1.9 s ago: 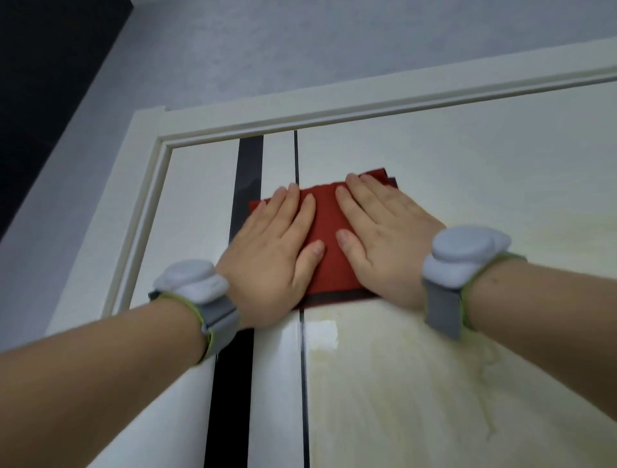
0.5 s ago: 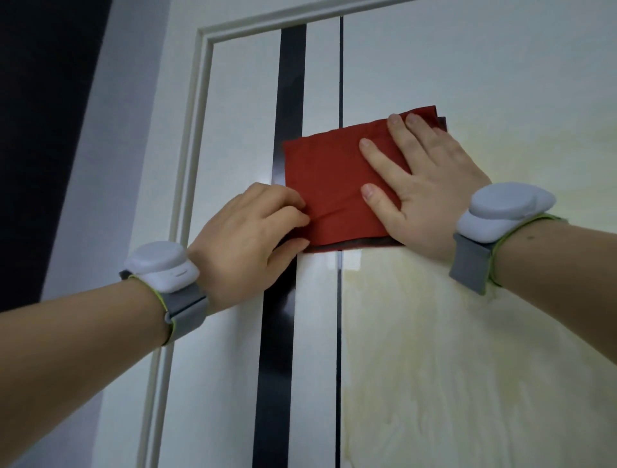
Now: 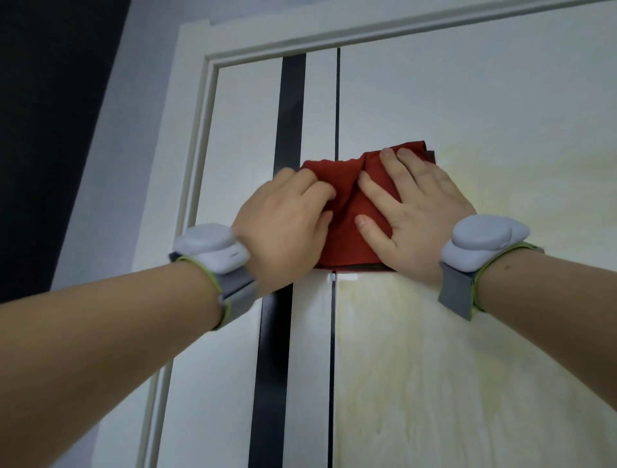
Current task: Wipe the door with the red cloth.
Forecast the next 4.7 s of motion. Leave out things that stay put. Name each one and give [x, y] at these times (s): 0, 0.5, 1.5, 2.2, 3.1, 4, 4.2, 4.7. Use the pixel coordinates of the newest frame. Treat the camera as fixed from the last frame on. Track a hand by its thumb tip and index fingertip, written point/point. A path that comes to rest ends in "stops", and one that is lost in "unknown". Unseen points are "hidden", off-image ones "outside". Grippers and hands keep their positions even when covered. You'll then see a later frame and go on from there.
red cloth: [362, 210] [363, 212] [357, 265] [346, 296] [354, 334] [353, 456] [353, 440] outside
left hand: [327, 210]/[322, 203] [335, 182]/[342, 174] [344, 268]/[341, 219] [333, 307]/[327, 257] [338, 339]/[331, 284] [334, 463]/[324, 396] [337, 442]/[329, 379] outside/[330, 462]
right hand: [363, 215]/[366, 173] [376, 186]/[376, 175] [373, 244]/[378, 204] [361, 287]/[371, 247] [371, 342]/[380, 286] outside/[377, 405] [376, 461]/[379, 392] outside

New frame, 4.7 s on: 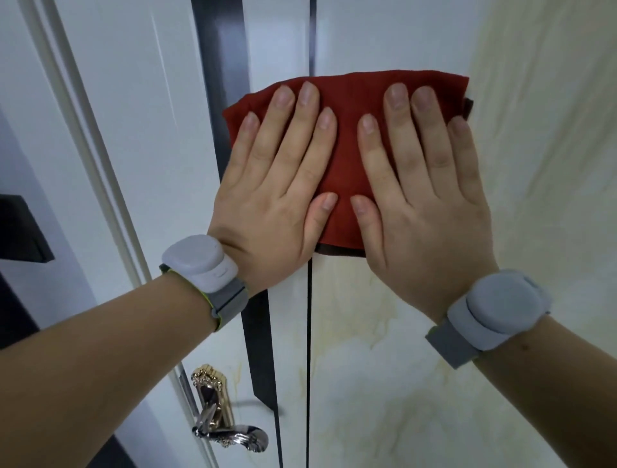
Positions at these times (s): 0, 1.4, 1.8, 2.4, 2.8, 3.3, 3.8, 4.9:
red cloth: [347, 162] [358, 218] [351, 278] [341, 350] [352, 362] [351, 408] [334, 343] [363, 164]
left hand: [324, 179]/[311, 108] [331, 226]/[333, 164] [331, 290]/[329, 240] [324, 362]/[327, 325] [338, 328]/[333, 314] [343, 336]/[346, 369] [303, 300]/[314, 310] [318, 144]/[310, 118]
right hand: [368, 186]/[385, 111] [373, 244]/[394, 183] [366, 298]/[379, 249] [350, 370]/[360, 331] [375, 379]/[369, 341] [367, 364]/[347, 334] [309, 399]/[345, 348] [419, 62]/[414, 50]

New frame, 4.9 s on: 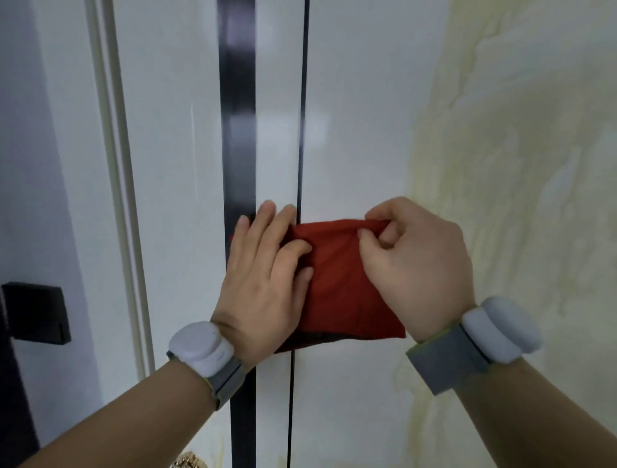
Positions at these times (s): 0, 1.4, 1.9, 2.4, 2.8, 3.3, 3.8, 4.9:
red cloth: [333, 282] [332, 34] [322, 38] outside outside [295, 174] [294, 258] [311, 385]
left hand: [302, 263]/[297, 244] [318, 35]/[302, 7] [315, 50]/outside outside [298, 9]/outside [297, 181]/[284, 118] [294, 266]/[283, 213] [305, 393]/[309, 346]
right hand: [364, 225]/[362, 216] outside outside outside outside [336, 136]/[344, 132] [346, 229]/[354, 229] [356, 371]/[358, 374]

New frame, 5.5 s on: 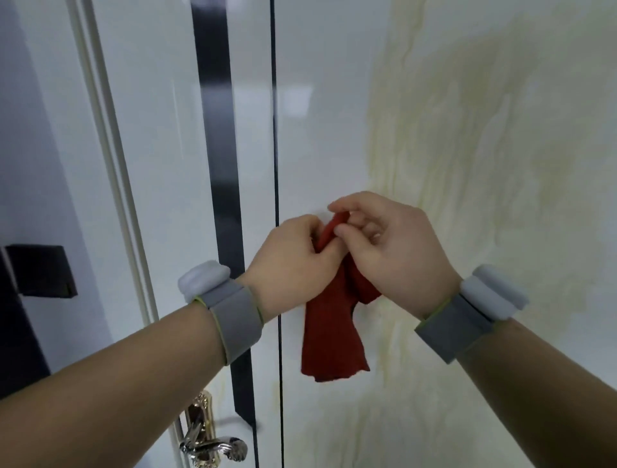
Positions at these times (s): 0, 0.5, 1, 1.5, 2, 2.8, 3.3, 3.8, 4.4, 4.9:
red cloth: [335, 299] [382, 211] [422, 114] outside outside outside outside outside outside outside
left hand: [347, 231]/[329, 257] [340, 129]/[358, 154] [370, 1]/[388, 50] outside outside outside outside outside outside outside
right hand: [342, 226]/[328, 207] [358, 225]/[403, 210] [500, 42]/[494, 33] outside outside outside outside outside outside outside

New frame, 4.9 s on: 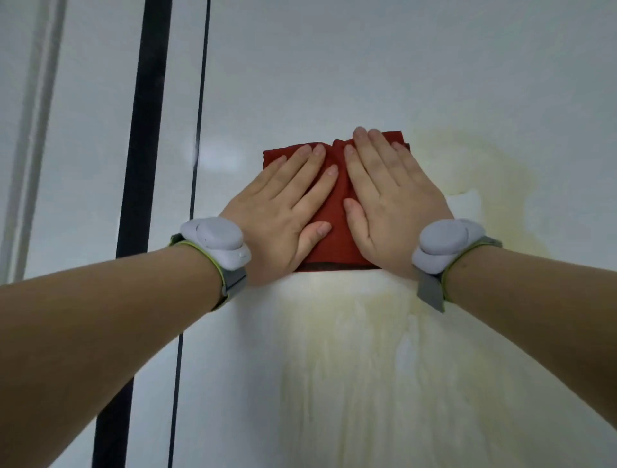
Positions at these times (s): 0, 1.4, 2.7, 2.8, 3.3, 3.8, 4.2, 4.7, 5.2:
red cloth: [337, 205] [331, 213] [322, 223] [322, 221] [316, 247] [316, 307] [315, 361] [316, 427] [319, 358]
left hand: [324, 215]/[325, 162] [322, 227]/[311, 175] [307, 232]/[305, 179] [308, 230]/[304, 178] [309, 264]/[295, 211] [306, 326]/[293, 270] [305, 383]/[292, 324] [304, 448]/[294, 386] [307, 381]/[293, 324]
right hand: [352, 195]/[357, 144] [349, 203]/[354, 154] [334, 218]/[344, 173] [336, 218]/[346, 171] [331, 249]/[338, 197] [331, 310]/[338, 259] [330, 367]/[338, 313] [327, 435]/[338, 376] [334, 369]/[344, 312]

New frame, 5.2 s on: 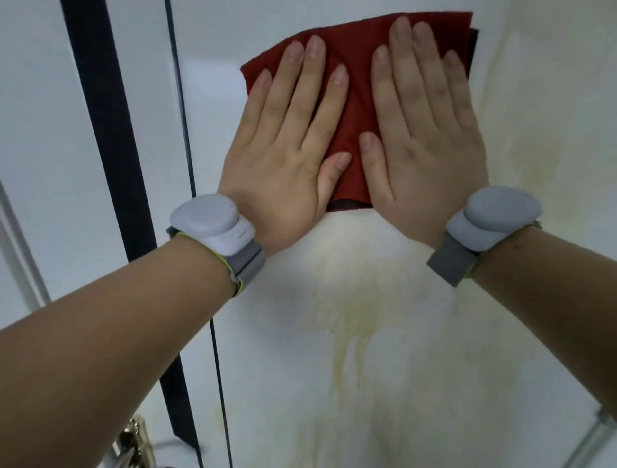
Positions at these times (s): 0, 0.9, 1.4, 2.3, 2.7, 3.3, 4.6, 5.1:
red cloth: [357, 114] [351, 236] [350, 296] [364, 311] [358, 351] [384, 366] [386, 173] [385, 9]
left hand: [341, 141]/[325, 70] [335, 262]/[322, 213] [332, 316]/[329, 270] [346, 330]/[343, 287] [340, 368]/[342, 327] [369, 334]/[360, 331] [321, 93]/[350, 142] outside
right hand: [376, 123]/[397, 45] [362, 250]/[377, 198] [359, 308]/[372, 262] [372, 323]/[387, 280] [365, 362]/[378, 323] [417, 365]/[391, 333] [466, 122]/[477, 97] outside

